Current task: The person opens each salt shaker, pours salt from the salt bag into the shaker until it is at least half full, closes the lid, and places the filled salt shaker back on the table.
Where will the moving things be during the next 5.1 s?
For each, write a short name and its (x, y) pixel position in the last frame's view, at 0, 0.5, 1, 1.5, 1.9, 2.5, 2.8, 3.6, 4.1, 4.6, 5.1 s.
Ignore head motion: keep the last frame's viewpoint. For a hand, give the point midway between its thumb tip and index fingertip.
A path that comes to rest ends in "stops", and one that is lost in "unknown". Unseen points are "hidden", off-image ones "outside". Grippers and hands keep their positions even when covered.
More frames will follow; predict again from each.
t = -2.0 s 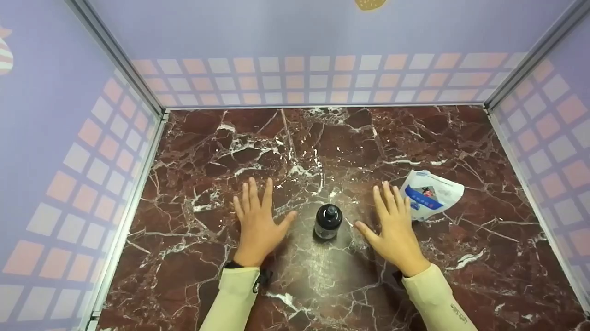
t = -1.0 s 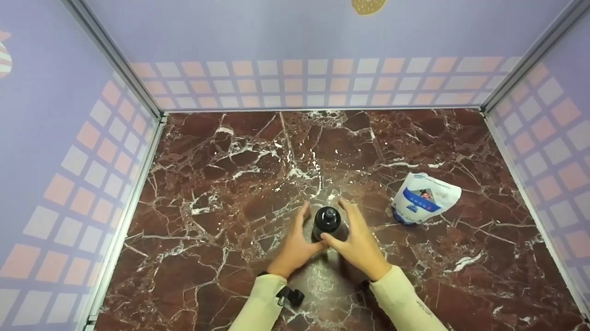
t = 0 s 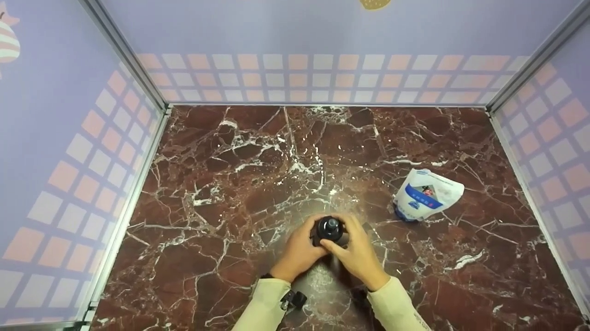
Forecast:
right hand: (323, 224) (322, 225) (323, 225) (325, 227) (326, 227) (326, 229) (326, 228) (336, 218) stops

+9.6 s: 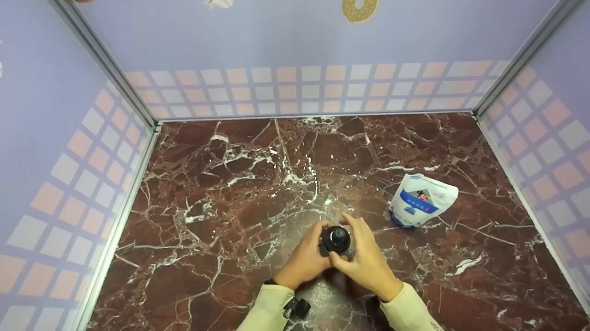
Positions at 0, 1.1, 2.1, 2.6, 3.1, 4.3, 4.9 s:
black domed shaker lid: (336, 239) (361, 237) (419, 256) stops
right hand: (333, 229) (357, 235) (414, 252) (416, 244) (413, 245) (436, 208) (423, 203)

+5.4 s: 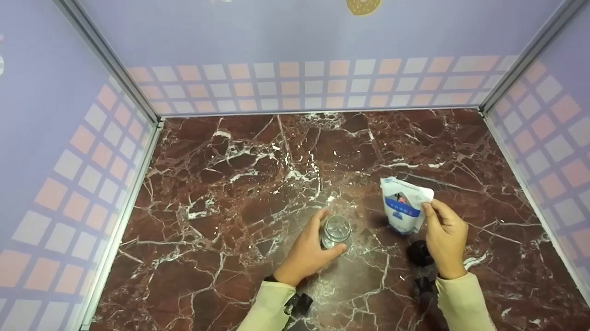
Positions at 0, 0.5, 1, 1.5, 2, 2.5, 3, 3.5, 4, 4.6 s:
white and blue salt bag: (404, 206) (397, 216) (392, 230) (379, 240) (378, 241) (378, 242) (383, 242) (385, 239) (391, 230) (394, 222)
left hand: (333, 222) (338, 214) (356, 225) (363, 220) (364, 224) (370, 225) (377, 225) (383, 221) (383, 214) (374, 209)
right hand: (419, 200) (412, 203) (407, 216) (392, 228) (389, 228) (392, 227) (387, 234) (370, 240) (387, 232) (401, 227)

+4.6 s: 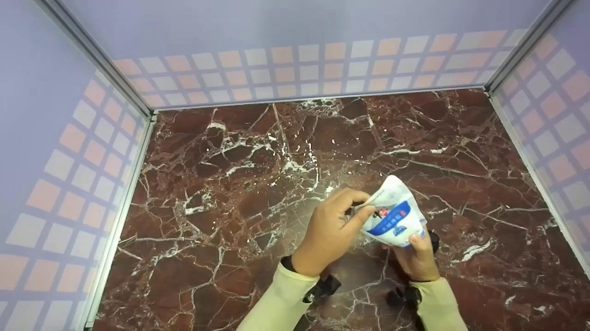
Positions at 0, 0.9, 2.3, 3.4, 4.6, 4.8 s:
white and blue salt bag: (393, 214) (392, 215) (382, 209) (381, 210) (375, 211) (375, 211)
left hand: (371, 203) (375, 202) (336, 217) stops
right hand: (400, 219) (413, 216) (419, 204) (419, 204) (412, 202) (411, 202)

